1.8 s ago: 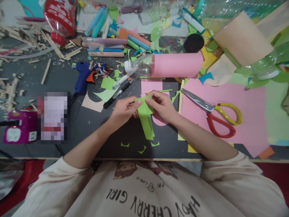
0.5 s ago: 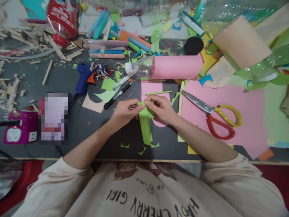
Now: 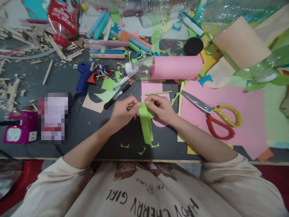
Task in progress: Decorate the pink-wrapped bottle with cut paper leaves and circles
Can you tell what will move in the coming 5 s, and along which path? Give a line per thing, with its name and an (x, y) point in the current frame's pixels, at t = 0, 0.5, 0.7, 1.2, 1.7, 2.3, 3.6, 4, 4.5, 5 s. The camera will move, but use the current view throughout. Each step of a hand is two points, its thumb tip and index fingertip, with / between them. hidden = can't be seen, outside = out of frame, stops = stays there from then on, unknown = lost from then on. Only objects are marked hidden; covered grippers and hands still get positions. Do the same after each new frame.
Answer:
green paper strip: (146, 121) (144, 119) (144, 119) (143, 118) (144, 116) (146, 108) (148, 105) (151, 99) (154, 95) (145, 111)
right hand: (143, 102)/(146, 107) (144, 99)/(146, 105) (145, 101)/(146, 106) (142, 104)/(147, 110) (145, 100)/(152, 107) (150, 94)/(155, 103) (154, 91)/(158, 101) (161, 86)/(161, 95) (167, 80)/(164, 89) (149, 95)/(155, 104)

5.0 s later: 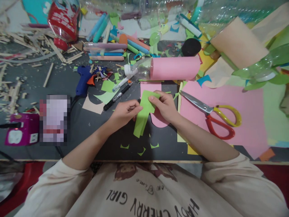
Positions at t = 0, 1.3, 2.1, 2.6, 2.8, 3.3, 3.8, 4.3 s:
green paper strip: (144, 112) (145, 105) (152, 96) (156, 91) (158, 89) (157, 88) (155, 92) (155, 94)
left hand: (143, 108)/(137, 114) (143, 108)/(134, 115) (142, 110)/(135, 119) (140, 112)/(136, 118) (139, 111)/(135, 118) (142, 109)/(139, 113) (154, 104)/(144, 102) (146, 98)/(144, 98)
right hand: (148, 96)/(154, 104) (144, 103)/(147, 110) (151, 94)/(152, 105) (157, 88)/(156, 100) (159, 87)/(159, 99) (156, 91)/(157, 101) (151, 94)/(151, 101) (153, 97)/(154, 103)

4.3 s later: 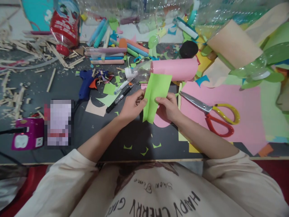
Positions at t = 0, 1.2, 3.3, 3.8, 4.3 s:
green paper strip: (155, 95) (147, 82) (131, 76) (133, 78) (134, 78)
scissors with red and yellow handles: (210, 110) (209, 112) (179, 132) (175, 131) (170, 129)
left hand: (147, 99)/(146, 100) (148, 97)/(149, 85) (137, 101)/(127, 78) (140, 105)/(131, 80) (140, 105)/(131, 79)
right hand: (154, 98)/(155, 104) (191, 107)/(188, 99) (187, 147)/(183, 148) unknown

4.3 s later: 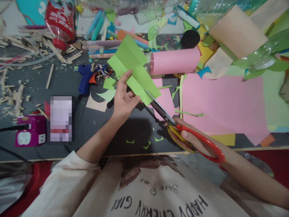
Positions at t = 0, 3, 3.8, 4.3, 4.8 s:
green paper strip: (134, 70) (139, 87) (147, 95) (147, 94) (150, 97)
scissors with red and yellow handles: (172, 122) (166, 119) (166, 116) (164, 115) (167, 114)
L-shaped green paper offcut: hidden (149, 73) (159, 80) (160, 78) (163, 82)
left hand: (140, 97)/(131, 71) (148, 103)/(132, 70) (154, 112)/(141, 77) (153, 111)/(139, 77) unknown
right hand: (179, 134)/(168, 132) (171, 134)/(161, 130) (177, 132)/(166, 135) (169, 131)/(159, 125) (178, 127)/(166, 130)

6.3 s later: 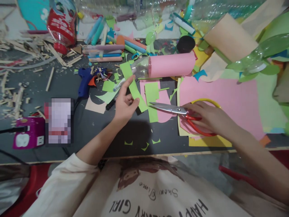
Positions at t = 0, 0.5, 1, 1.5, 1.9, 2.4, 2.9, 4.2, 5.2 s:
green paper strip: (134, 87) (144, 94) (156, 89) (159, 90) (157, 95) (155, 96) (158, 97) (156, 102) (154, 102)
scissors with red and yellow handles: (183, 111) (191, 99) stops
left hand: (141, 99)/(134, 77) (149, 105)/(143, 79) (146, 102)/(152, 92) (146, 97)/(144, 106) (147, 99)/(141, 101) (152, 104)/(145, 98) (148, 106)/(149, 97) (150, 106)/(146, 98) (150, 103)/(143, 100)
right hand: (188, 115)/(182, 109) (176, 91)/(177, 98) (152, 93)/(155, 98) (154, 94)/(152, 100) (150, 98)/(148, 107) (148, 100)/(147, 112) (149, 100)/(151, 107) (149, 99)/(152, 103) (147, 104)/(151, 105)

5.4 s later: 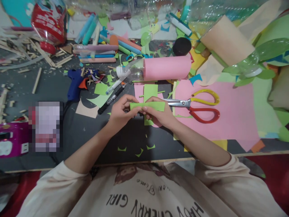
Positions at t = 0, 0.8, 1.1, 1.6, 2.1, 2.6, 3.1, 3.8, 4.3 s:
green paper strip: (147, 107) (149, 103) (147, 101) (147, 103) (148, 102) (149, 102) (149, 100) (150, 100) (144, 105)
left hand: (142, 107)/(136, 104) (139, 102)/(140, 99) (137, 100)/(138, 97) (139, 101)/(139, 99) (139, 101)/(138, 99) (136, 101)/(132, 92) (135, 103)/(138, 105) (137, 103)/(133, 90) (143, 103)/(142, 108)
right hand: (141, 107)/(146, 108) (144, 105)/(148, 107) (151, 99)/(150, 103) (145, 104)/(149, 104) (145, 103)/(152, 105) (146, 101)/(153, 105) (147, 99)/(153, 103) (148, 99)/(153, 103) (149, 100)/(148, 107)

